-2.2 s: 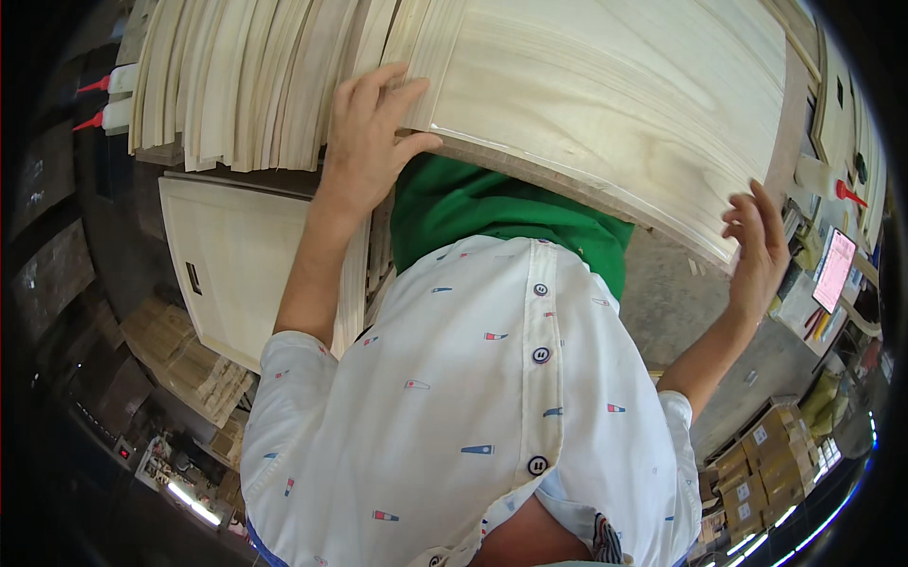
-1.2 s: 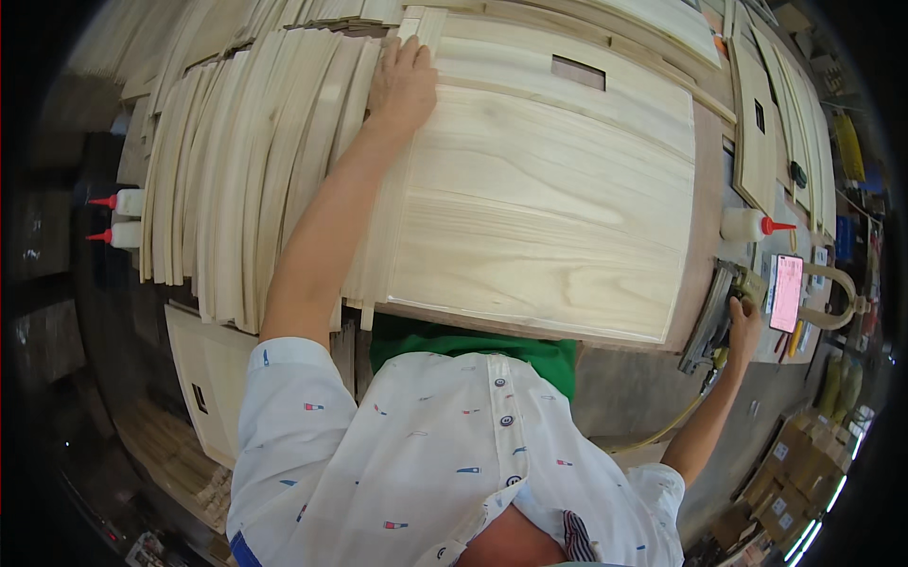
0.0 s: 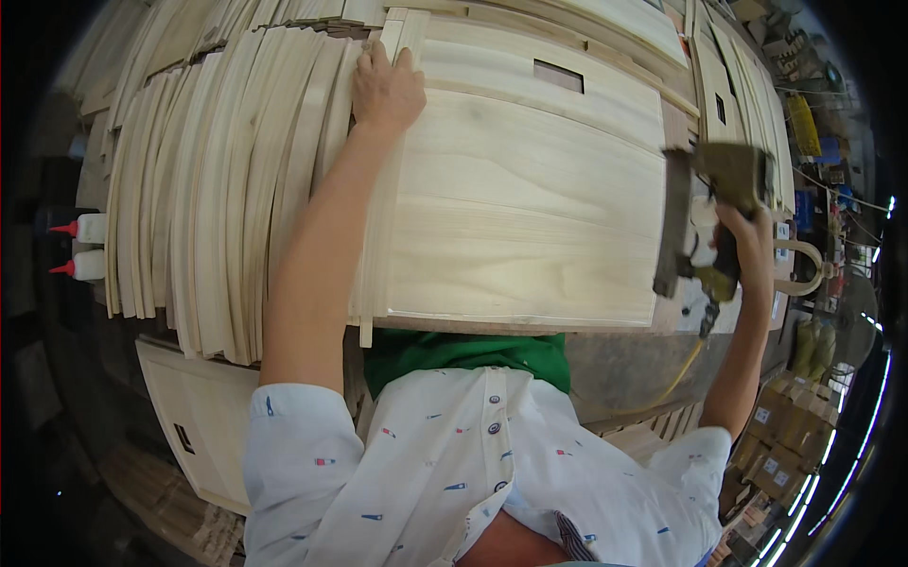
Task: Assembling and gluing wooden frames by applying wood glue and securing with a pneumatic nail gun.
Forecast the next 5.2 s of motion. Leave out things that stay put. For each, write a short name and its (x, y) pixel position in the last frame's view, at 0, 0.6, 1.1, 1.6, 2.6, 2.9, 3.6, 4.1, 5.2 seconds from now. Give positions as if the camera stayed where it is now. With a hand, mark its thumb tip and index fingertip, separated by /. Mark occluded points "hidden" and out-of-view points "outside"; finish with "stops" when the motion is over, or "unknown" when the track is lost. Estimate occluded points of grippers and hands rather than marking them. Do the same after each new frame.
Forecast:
pneumatic nail gun: (721, 198) (497, 27) (498, 39) (619, 142) (643, 325) (639, 332) (641, 326) (640, 327) (622, 341)
left hand: (417, 74)/(402, 53) (420, 79)/(410, 56) (421, 78)/(407, 55) (372, 72)/(364, 55) (372, 289)/(387, 259) (402, 211)/(401, 186) (407, 178)/(402, 176) (408, 170)/(404, 171) (412, 302)/(435, 279)
right hand: (722, 203)/(720, 214) outside/(486, 2) outside (633, 125)/(635, 126) (644, 348)/(647, 342) (639, 357)/(642, 349) (641, 355)/(642, 346) (642, 353)/(644, 343) (622, 374)/(627, 359)

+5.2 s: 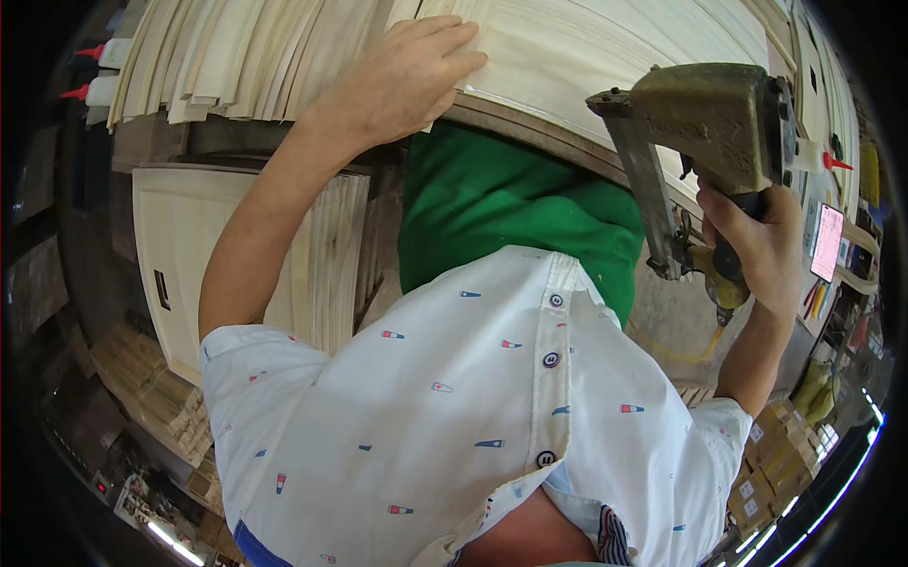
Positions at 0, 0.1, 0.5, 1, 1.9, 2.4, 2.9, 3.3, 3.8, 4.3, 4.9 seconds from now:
pneumatic nail gun: (702, 156) (696, 149) (696, 146) (683, 141) (644, 96) (633, 95) (740, 125) (738, 131) (763, 62) (762, 14) (788, 84)
left hand: (445, 82)/(477, 55) (444, 85)/(478, 59) (461, 95)/(498, 69) (476, 98)/(518, 77) (540, 5)/outside (542, 9)/outside (523, 3)/outside (511, 1)/outside (522, 23)/outside outside outside
right hand: (702, 199)/(705, 189) (698, 196)/(699, 183) (700, 193)/(704, 175) (692, 183)/(702, 178) (660, 128)/(666, 115) (641, 124)/(663, 118) (750, 164)/(746, 156) (749, 171)/(747, 153) (771, 89)/(767, 94) (767, 22)/(770, 34) (796, 100)/(795, 108)

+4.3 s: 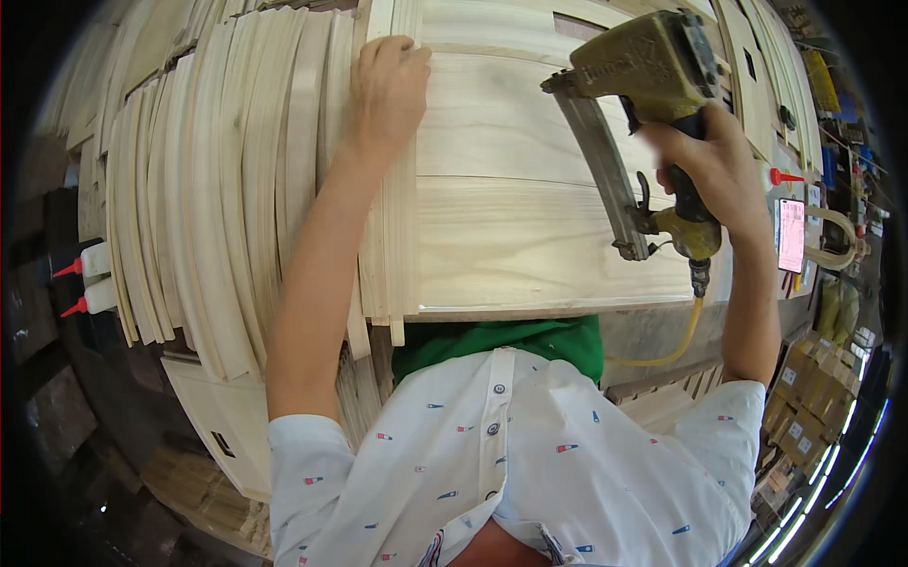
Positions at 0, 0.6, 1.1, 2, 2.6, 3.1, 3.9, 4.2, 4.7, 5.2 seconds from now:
pneumatic nail gun: (645, 111) (685, 167) (689, 181) (681, 175) (672, 162) (670, 167) (670, 177) (679, 167) (569, 37) (516, 26)
left hand: (425, 69)/(427, 53) (432, 50)/(424, 52) (430, 141)/(432, 121) (428, 144)/(431, 129) (448, 143)/(445, 131) (449, 140)/(447, 127) (436, 144)/(439, 129) (426, 140)/(421, 114) (406, 130)/(393, 96) (410, 129)/(400, 90)
right hand: (649, 130)/(657, 128) (691, 189)/(696, 186) (695, 201)/(696, 199) (685, 205)/(687, 192) (677, 188)/(678, 175) (675, 194)/(677, 183) (675, 209)/(677, 202) (680, 198)/(682, 193) outside/(564, 7) outside

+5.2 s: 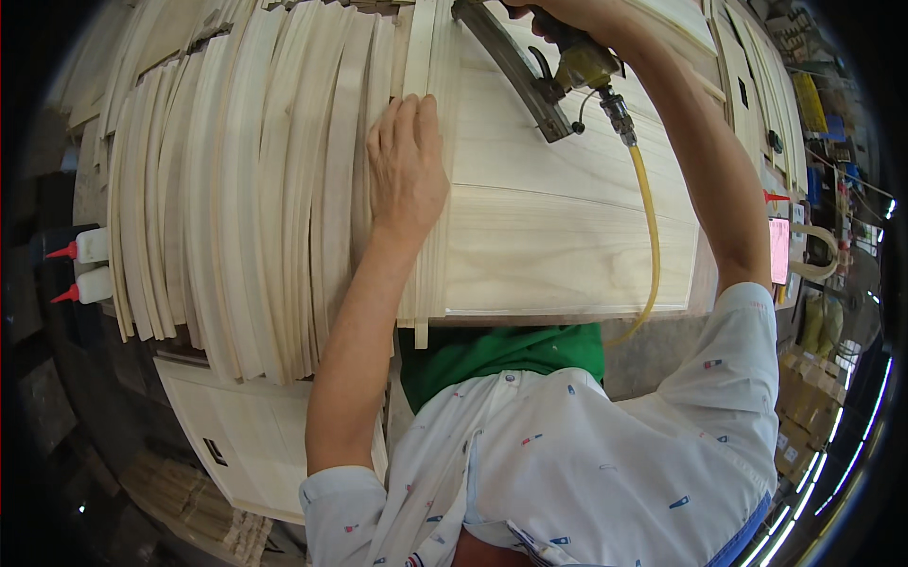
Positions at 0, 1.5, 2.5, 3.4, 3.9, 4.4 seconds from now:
pneumatic nail gun: (542, 50) (546, 175) (551, 249) (738, 280) stops
thin pale wooden strip: hidden hidden hidden hidden (232, 167) (287, 107)
left hand: (433, 137)/(429, 99) (420, 122)/(425, 83) (424, 114)/(422, 79) (283, 193)/(255, 168) (258, 189)/(240, 179) (287, 129)/(288, 120)
right hand: outside/(523, 8) (544, 152)/(540, 143) (561, 282)/(571, 263) (743, 277)/(744, 283) stops

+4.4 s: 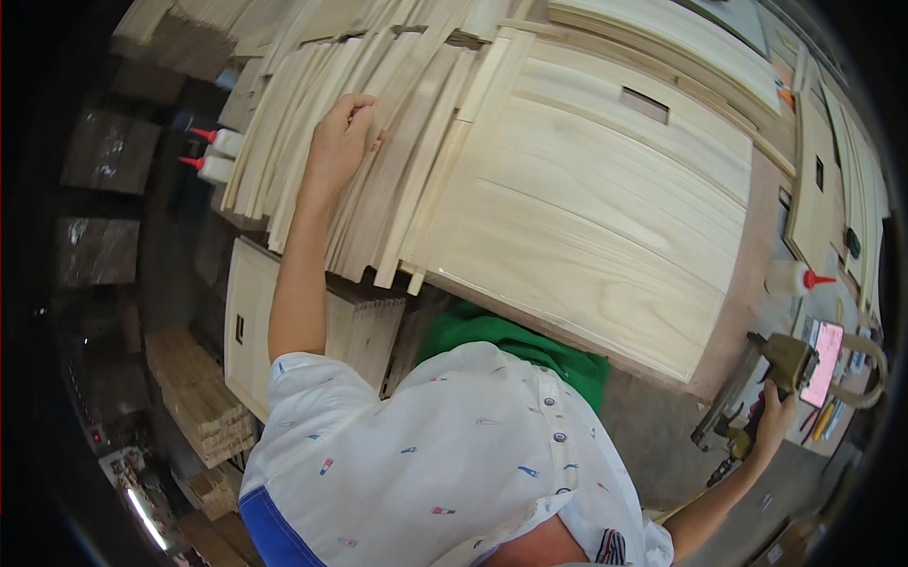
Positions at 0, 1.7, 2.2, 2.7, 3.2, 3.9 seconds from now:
thin pale wooden strip: (372, 96) (641, 78) (597, 36) (552, 34) (586, 24) (667, 89)
left hand: (366, 109)/(374, 105) (642, 82)/(650, 74) outside (542, 31)/(538, 13) (571, 22)/(582, 3) (667, 99)/(679, 94)

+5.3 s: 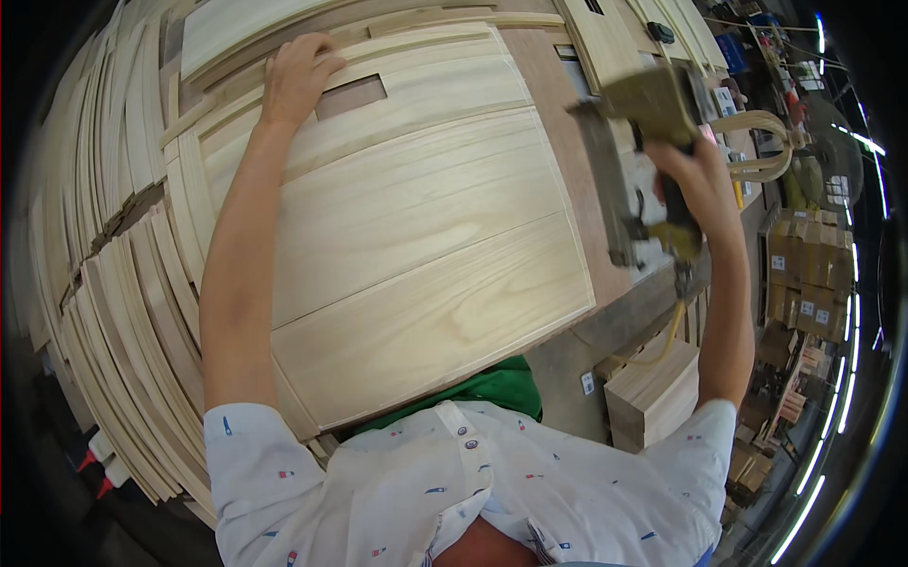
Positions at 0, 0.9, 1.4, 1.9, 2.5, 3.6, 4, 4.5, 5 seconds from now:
pneumatic nail gun: (645, 142) (573, 50) (345, 65) (259, 106) (400, 43) (665, 226) (663, 221) (664, 221) (670, 214)
thin pale wooden strip: (348, 57) (341, 64) (320, 82) (345, 68) (332, 77) (340, 59) (340, 59) hidden hidden
thin pale wooden strip: hidden hidden hidden hidden hidden hidden (130, 405) (428, 371) (437, 351)
left hand: (342, 61)/(336, 50) (341, 65)/(325, 40) (255, 153)/(223, 128) (258, 149)/(224, 130) (253, 150)/(218, 130) (150, 388)/(132, 385) (134, 400)/(127, 396) (433, 376)/(438, 363) (439, 363)/(444, 346)
right hand: (653, 146)/(654, 156) (571, 30)/(578, 45) (316, 39)/(344, 42) (210, 83)/(226, 80) (370, 14)/(389, 20) (669, 222)/(672, 226) (669, 216)/(672, 221) (675, 209)/(676, 215) (680, 206)/(680, 213)

